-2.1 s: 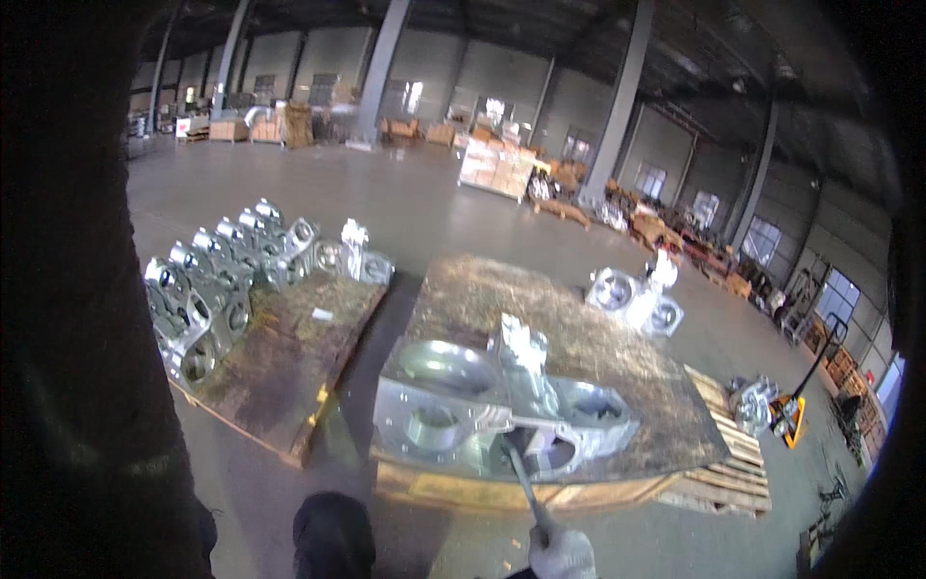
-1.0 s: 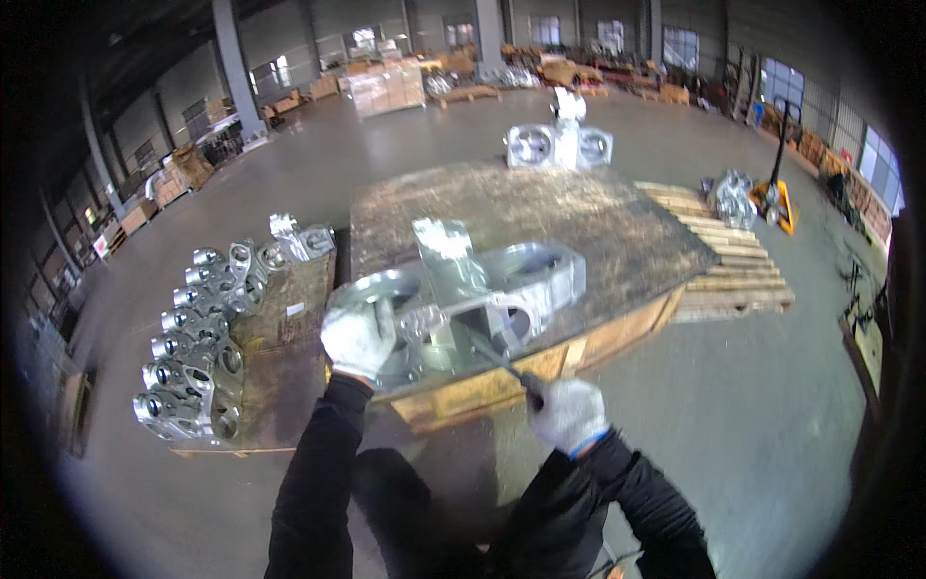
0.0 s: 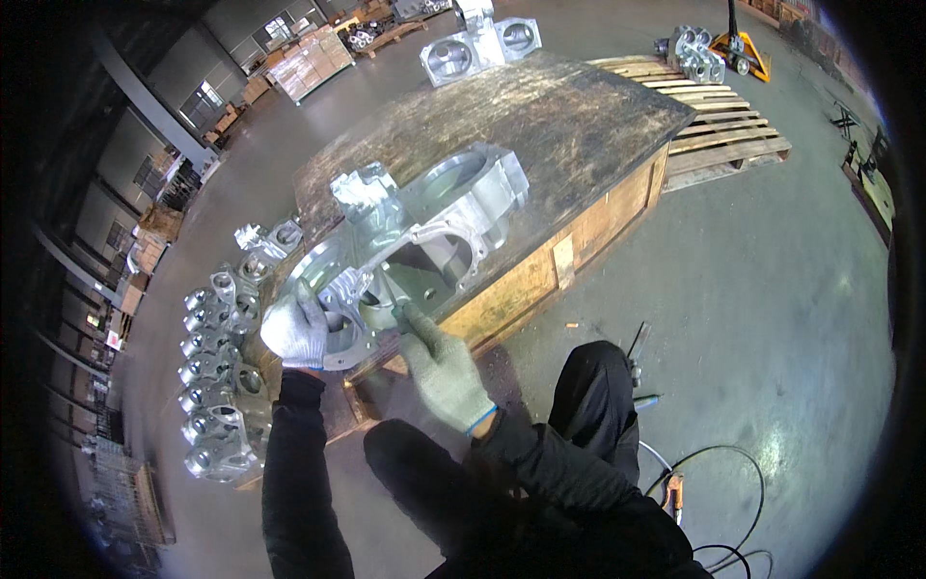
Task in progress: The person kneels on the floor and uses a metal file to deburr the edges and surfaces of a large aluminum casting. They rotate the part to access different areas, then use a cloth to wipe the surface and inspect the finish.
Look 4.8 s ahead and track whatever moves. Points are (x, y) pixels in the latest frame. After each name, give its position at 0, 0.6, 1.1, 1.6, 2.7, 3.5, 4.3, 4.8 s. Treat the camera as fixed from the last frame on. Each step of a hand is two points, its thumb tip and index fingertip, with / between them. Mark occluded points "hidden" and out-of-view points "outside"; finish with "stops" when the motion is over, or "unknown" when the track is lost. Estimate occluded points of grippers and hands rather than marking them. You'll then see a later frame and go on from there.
metal hand file with dark handle: (401, 305) (396, 273) (431, 278) (444, 266) (508, 265) (449, 247) (462, 262) (468, 268)
left hand: (305, 284)/(304, 304) (306, 284)/(306, 303) (309, 271)/(314, 294) (343, 269)/(325, 244) (341, 273)/(340, 269) (317, 269)/(330, 289) (331, 272)/(337, 288) (330, 273)/(343, 294)
right hand: (405, 333)/(401, 305) (400, 284)/(392, 275) (466, 279)/(445, 271) (476, 286)/(451, 278) (540, 308)/(542, 276) (463, 265)/(453, 264) (462, 288)/(474, 266) (469, 294)/(470, 270)

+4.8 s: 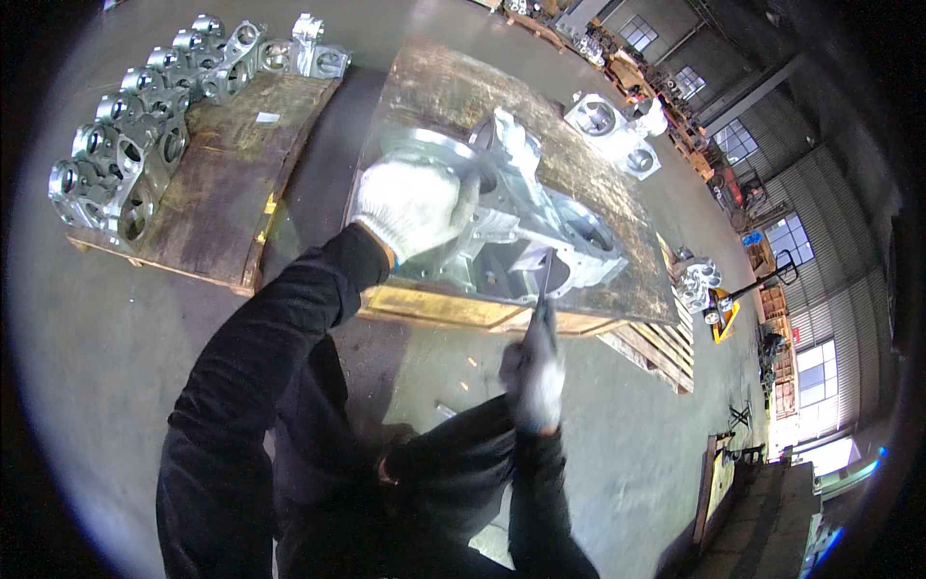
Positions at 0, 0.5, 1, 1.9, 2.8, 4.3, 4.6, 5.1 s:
metal hand file with dark handle: (543, 294) (536, 276) (527, 307) (530, 309) (537, 286) (542, 295) (543, 298) (556, 292)
left hand: (471, 187)/(437, 204) (463, 183)/(437, 191) (461, 183)/(433, 192) (471, 181)/(434, 196) (475, 180)/(450, 184) (558, 333)/(535, 319) (559, 320)/(523, 335) (569, 320)/(538, 323)
right hand: (533, 314)/(532, 292) (526, 305)/(533, 280) (523, 323)/(527, 303) (519, 330)/(526, 309) (531, 319)/(525, 296) (546, 338)/(530, 330) (547, 333)/(533, 328) (567, 334)/(551, 326)

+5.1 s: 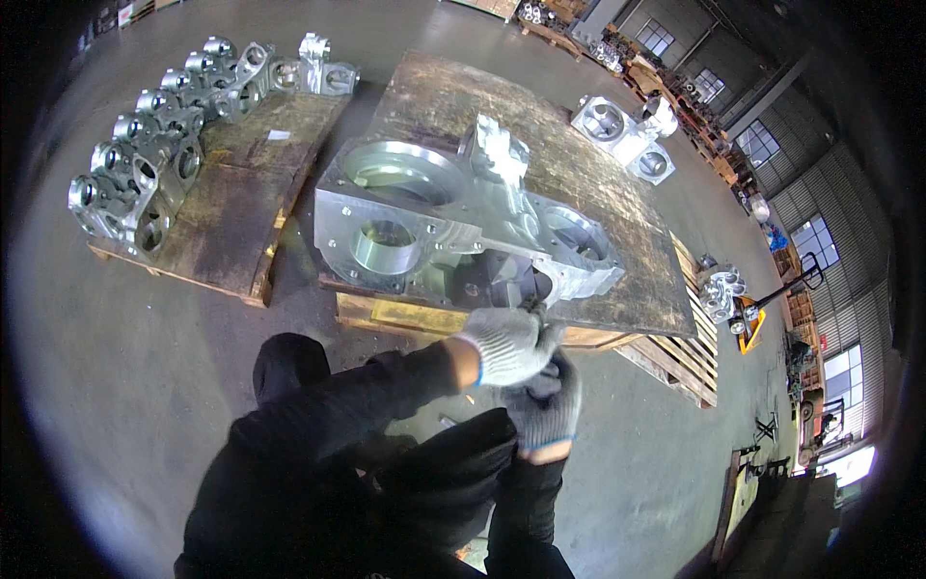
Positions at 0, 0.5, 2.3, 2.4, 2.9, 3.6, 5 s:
metal hand file with dark handle: (540, 304) (536, 298) (539, 308) (529, 284) (536, 316) (539, 309) (528, 301)
left hand: (553, 334)/(524, 337) (539, 325)/(537, 326) (475, 226)/(435, 208) (478, 227)/(439, 208) (477, 228)/(434, 216) (472, 229)/(416, 214) (463, 234)/(404, 220)
right hand: (552, 349)/(533, 341) (534, 347)/(521, 342) (545, 313)/(541, 322) (537, 303)/(534, 311) (535, 324)/(534, 331) (536, 326)/(539, 329) (549, 334)/(536, 328)

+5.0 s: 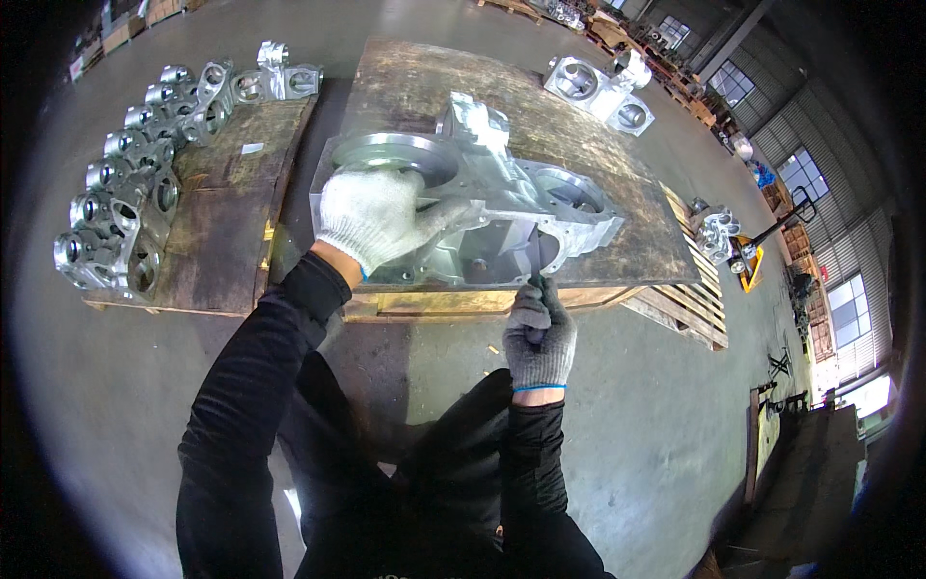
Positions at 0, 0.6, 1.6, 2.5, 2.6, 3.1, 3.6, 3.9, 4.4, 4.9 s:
metal hand file with dark handle: (535, 269) (520, 279) (522, 272) (449, 248) (427, 230) (424, 254) (438, 249) (434, 250) (446, 285) (432, 265)
left hand: (461, 212)/(398, 208) (459, 213)/(400, 209) (431, 201)/(399, 179) (378, 167)/(353, 153) (375, 169)/(351, 156) (404, 179)/(374, 170) (408, 194)/(357, 184) (419, 196)/(375, 179) (420, 197)/(387, 171) (428, 195)/(379, 183)
right hand: (561, 298)/(547, 294) (522, 302)/(520, 288) (520, 293)/(520, 268) (457, 255)/(442, 228) (426, 247)/(400, 235) (434, 256)/(408, 254) (434, 278)/(429, 267) (442, 279)/(444, 277) (449, 308)/(447, 291) (451, 306)/(446, 282)

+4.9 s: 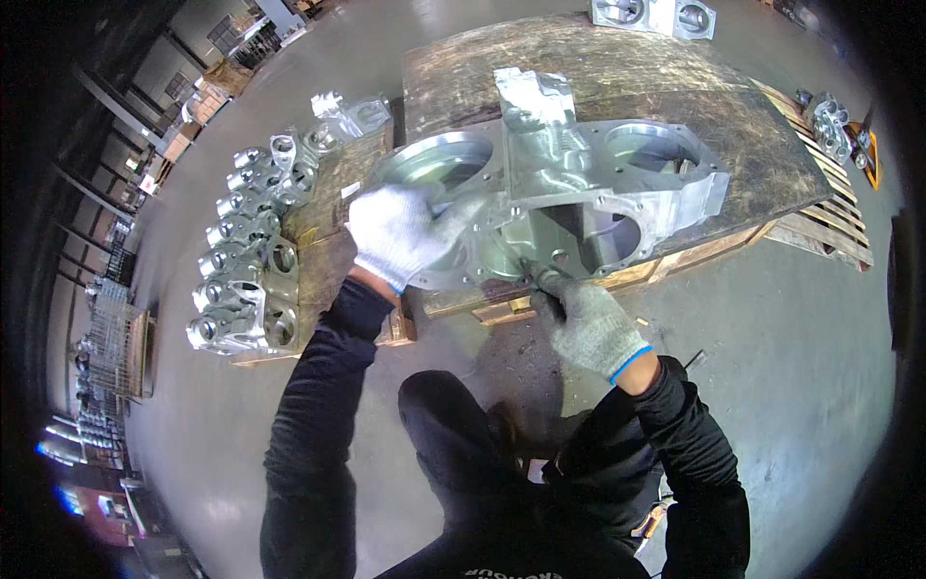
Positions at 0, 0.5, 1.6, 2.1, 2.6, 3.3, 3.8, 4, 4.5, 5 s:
metal hand file with dark handle: (527, 268) (547, 279) (524, 257) (504, 252) (494, 275) (498, 259) (495, 254) (489, 260) (516, 236) (529, 278)
left hand: (482, 204)/(436, 206) (477, 207)/(442, 195) (470, 201)/(426, 209) (465, 199)/(432, 208) (443, 196)/(417, 193) (408, 184)/(398, 197) (407, 184)/(402, 192) (406, 182)/(399, 192) (413, 191)/(408, 193) (407, 275)/(419, 269)
right hand: (556, 307)/(548, 280) (562, 301)/(550, 275) (545, 285)/(544, 295) (521, 272)/(504, 273) (502, 313)/(492, 278) (500, 284)/(475, 268) (494, 278)/(475, 253) (489, 294)/(480, 263) (512, 261)/(500, 265) (529, 307)/(525, 272)

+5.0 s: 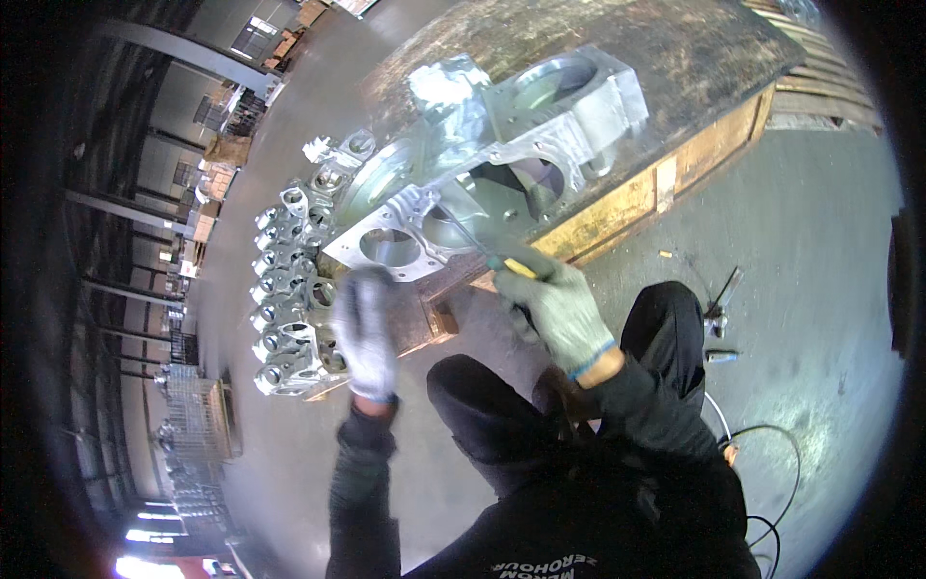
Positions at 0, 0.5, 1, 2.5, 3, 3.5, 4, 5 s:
metal hand file with dark handle: (479, 245) (455, 234) (464, 256) (469, 239) (496, 253) (473, 228) (481, 226) (492, 208)
left hand: (369, 273)/(382, 266) (471, 257)/(484, 258) (458, 261)/(483, 263) (478, 251)/(512, 247) (511, 253)/(542, 279) (490, 232)/(537, 241) (502, 221)/(542, 242) (384, 169)/(401, 196)
right hand: (482, 270)/(479, 240) (472, 269)/(465, 255) (475, 280)/(479, 246) (486, 275)/(481, 257) (520, 285)/(513, 265) (492, 272)/(478, 261) (495, 261)/(492, 235) (511, 225)/(514, 212)

